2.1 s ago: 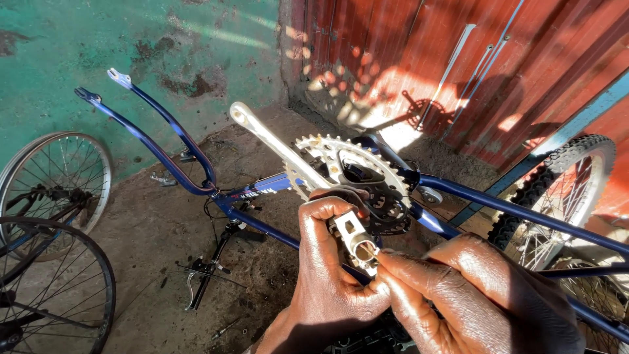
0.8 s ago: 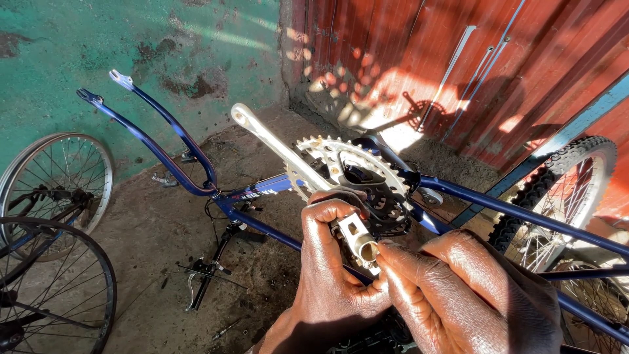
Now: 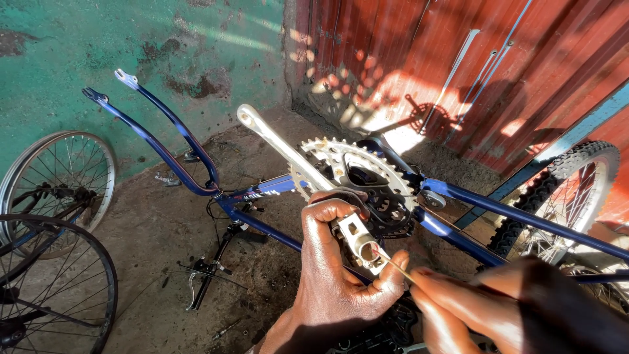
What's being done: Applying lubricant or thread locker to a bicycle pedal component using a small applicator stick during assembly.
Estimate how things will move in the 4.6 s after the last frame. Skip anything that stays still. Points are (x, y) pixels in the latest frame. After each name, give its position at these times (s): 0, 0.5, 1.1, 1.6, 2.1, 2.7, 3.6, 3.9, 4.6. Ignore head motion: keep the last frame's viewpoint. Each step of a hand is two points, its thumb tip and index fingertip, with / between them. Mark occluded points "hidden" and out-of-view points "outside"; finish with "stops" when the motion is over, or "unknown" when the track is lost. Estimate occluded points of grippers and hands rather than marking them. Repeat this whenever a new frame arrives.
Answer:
silver metal bicycle pedal: (363, 244) (364, 250) (366, 259) (347, 283) (391, 324) (399, 318) (389, 306) (393, 312) (385, 344)
thin wooden applicator stick: (401, 271) (468, 244) (461, 242) (482, 268) (453, 291) (449, 254) (430, 252) (403, 254) (452, 265)
left hand: (397, 259)/(349, 209) (401, 269)/(353, 211) (368, 282)/(373, 217) (282, 262)/(372, 254) (345, 285)/(408, 303) (401, 345)/(414, 306) (409, 347)/(412, 309) (411, 347)/(422, 319) outside/(434, 323)
right hand: (427, 300)/(437, 279) (514, 283)/(519, 253) (478, 263)/(480, 254) (485, 293)/(481, 294) (463, 322)/(469, 319) (462, 285)/(454, 282) (443, 278)/(445, 265) (423, 279)/(424, 269) (465, 292)/(477, 287)

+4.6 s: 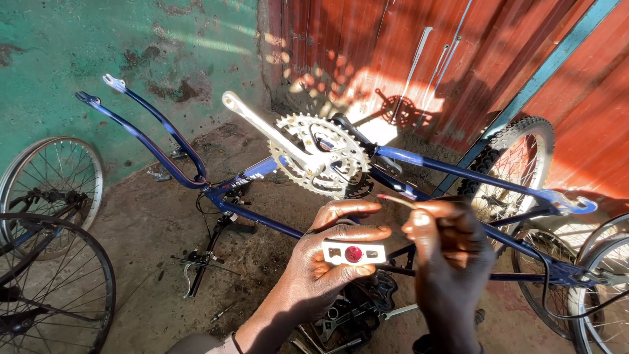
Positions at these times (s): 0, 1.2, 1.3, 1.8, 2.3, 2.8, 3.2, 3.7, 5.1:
silver metal bicycle pedal: (353, 252) (341, 240) (341, 241) (339, 238) (320, 238) (323, 246) (321, 258) (321, 260) (302, 209)
thin wooden applicator stick: (403, 203) (362, 274) (364, 285) (355, 285) (373, 297) (369, 328) (369, 353) outside (399, 135)
left hand: (378, 273)/(387, 235) (356, 244)/(361, 212) (353, 243)/(361, 212) (359, 243)/(361, 211) (355, 243)/(343, 196) (354, 251)/(346, 202) (360, 266)/(348, 210) (367, 275)/(346, 210) (328, 211)/(312, 183)
right hand: (413, 222)/(420, 215) (389, 293)/(353, 272) (396, 297)/(352, 260) (383, 289)/(346, 258) (403, 299)/(355, 272) (396, 321)/(356, 279) (398, 340)/(352, 295) (399, 352)/(373, 311) (403, 138)/(398, 135)

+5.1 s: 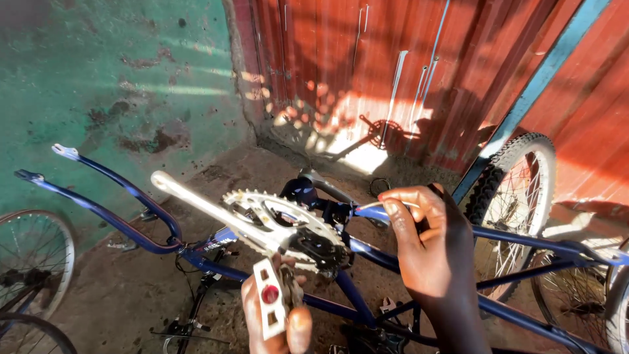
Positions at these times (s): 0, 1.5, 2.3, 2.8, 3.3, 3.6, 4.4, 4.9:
silver metal bicycle pedal: (273, 297) (322, 305) (325, 303) (330, 290) (327, 278) (312, 297) (285, 312) (284, 313)
thin wooden applicator stick: (385, 204) (378, 218) (376, 217) (385, 212) (390, 217) (377, 267) (321, 307) (322, 304)
left hand: (305, 301)/(286, 256) (360, 321)/(329, 275) (366, 319)/(330, 274) (370, 303)/(328, 270) (371, 294)/(328, 253) (357, 301)/(309, 260) (321, 303)/(283, 274) (312, 305)/(286, 270)
right hand: (390, 209)/(384, 203) (380, 222)/(383, 216) (381, 221)/(382, 217) (395, 219)/(390, 218) (409, 226)/(402, 221) (405, 265)/(393, 259) (337, 316)/(339, 305) (336, 315)/(341, 304)

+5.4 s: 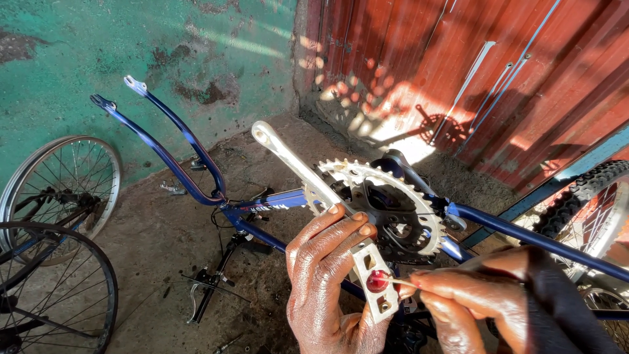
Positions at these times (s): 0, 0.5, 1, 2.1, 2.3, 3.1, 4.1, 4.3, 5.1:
silver metal bicycle pedal: (376, 280) (380, 278) (390, 276) (397, 278) (398, 278) (400, 261) (385, 267) stops
thin wooden applicator stick: (407, 283) (471, 261) (459, 202) (450, 205) (453, 205) (498, 218) (412, 268) (410, 267) (404, 268)
left hand: (412, 278)/(377, 240) (429, 282)/(379, 243) (434, 294)/(391, 244) (438, 300)/(399, 252) (441, 302)/(400, 251) (444, 279)/(401, 230) (429, 276)/(384, 232) (430, 274)/(385, 232) (422, 271)/(386, 232)
right hand: (423, 298)/(431, 282) (512, 272)/(507, 258) (470, 206)/(470, 204) (461, 210)/(461, 206) (465, 210)/(464, 207) (533, 227)/(530, 221) (429, 282)/(432, 271) (427, 282)/(429, 270) (425, 283)/(427, 268)

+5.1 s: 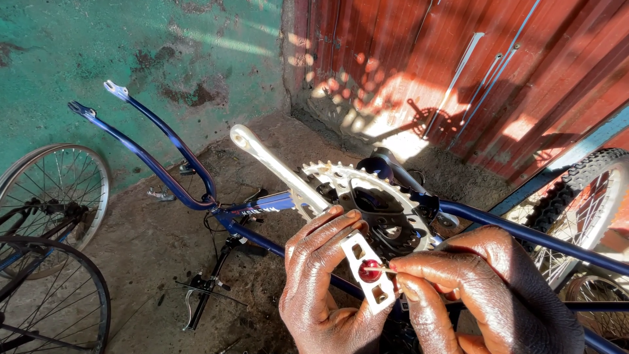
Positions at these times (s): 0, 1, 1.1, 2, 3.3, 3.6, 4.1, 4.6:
silver metal bicycle pedal: (369, 271) (373, 279) (378, 285) (382, 304) (379, 291) (381, 292) stops
thin wooden applicator stick: (387, 270) (463, 267) (436, 282) (399, 296) (445, 207) (438, 205) (433, 206) (433, 207)
left hand: (404, 274)/(366, 235) (415, 283)/(361, 248) (423, 285)/(365, 253) (421, 292)/(369, 266) (387, 292)/(353, 254) (399, 297)/(355, 258) (407, 305)/(363, 259) (410, 307)/(361, 259)
right hand: (409, 284)/(410, 269) (494, 266)/(500, 268) (456, 288)/(460, 276) (420, 304)/(416, 290) (456, 214)/(463, 207) (447, 218)/(448, 206) stops

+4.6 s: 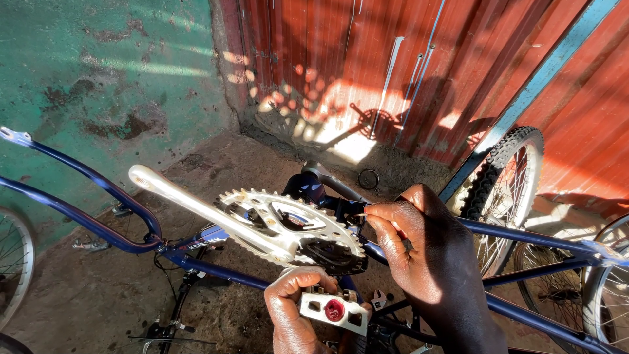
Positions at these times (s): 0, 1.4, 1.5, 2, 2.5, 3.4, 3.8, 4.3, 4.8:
silver metal bicycle pedal: (334, 311) (305, 310) (305, 310) (306, 307) (308, 306) stops
thin wooden applicator stick: (363, 215) (337, 296) (335, 297) (332, 294) stops
left hand: (363, 316)/(307, 278) (334, 305)/(293, 284) (335, 305)/(293, 284) (336, 299)/(292, 282) (340, 298)/(295, 280) (339, 302)/(296, 281) stops
right hand: (374, 225)/(374, 215) (355, 307)/(344, 293) (353, 306)/(343, 293) (346, 305)/(347, 291) (346, 305)/(347, 292) (341, 310)/(342, 298) (352, 309)/(354, 292) (349, 311)/(347, 297) (349, 312)/(349, 295)

